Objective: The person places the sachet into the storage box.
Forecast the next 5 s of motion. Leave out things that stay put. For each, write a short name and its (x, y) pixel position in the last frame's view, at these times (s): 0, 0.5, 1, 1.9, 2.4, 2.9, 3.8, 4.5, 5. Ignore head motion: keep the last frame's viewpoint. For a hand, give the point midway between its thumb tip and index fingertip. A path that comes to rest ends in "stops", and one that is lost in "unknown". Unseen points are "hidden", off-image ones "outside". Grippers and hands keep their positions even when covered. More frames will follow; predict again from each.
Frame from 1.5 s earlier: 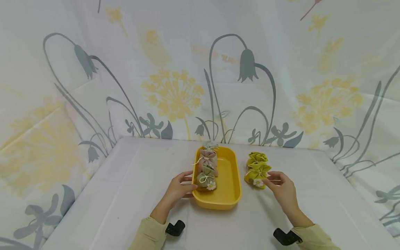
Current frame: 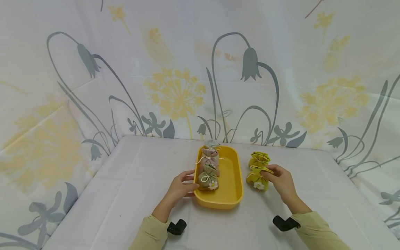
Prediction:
yellow-green cloth sachet: (258, 178) (256, 176) (255, 169) (236, 158) (229, 155) (226, 159) (227, 162) stops
right hand: (263, 169) (262, 166) (260, 158) (241, 147) (234, 145) (230, 151) (233, 151) (242, 151) (249, 153)

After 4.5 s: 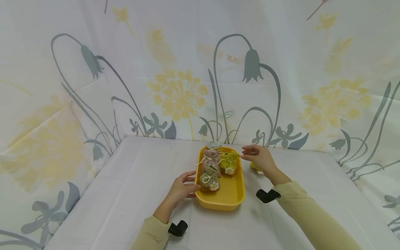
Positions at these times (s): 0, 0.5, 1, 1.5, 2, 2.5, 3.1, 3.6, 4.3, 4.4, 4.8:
right hand: (244, 152) (251, 154) (259, 160) (267, 165) (273, 162) (267, 157) (263, 157) stops

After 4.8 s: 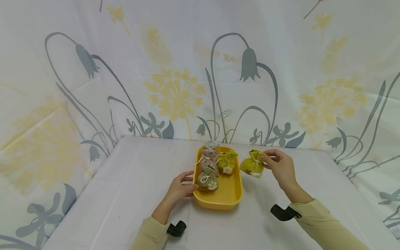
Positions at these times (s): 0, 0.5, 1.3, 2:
yellow-green cloth sachet: (252, 164) (242, 163) (228, 167) (226, 174)
right hand: (261, 154) (251, 153) (234, 157) (231, 165)

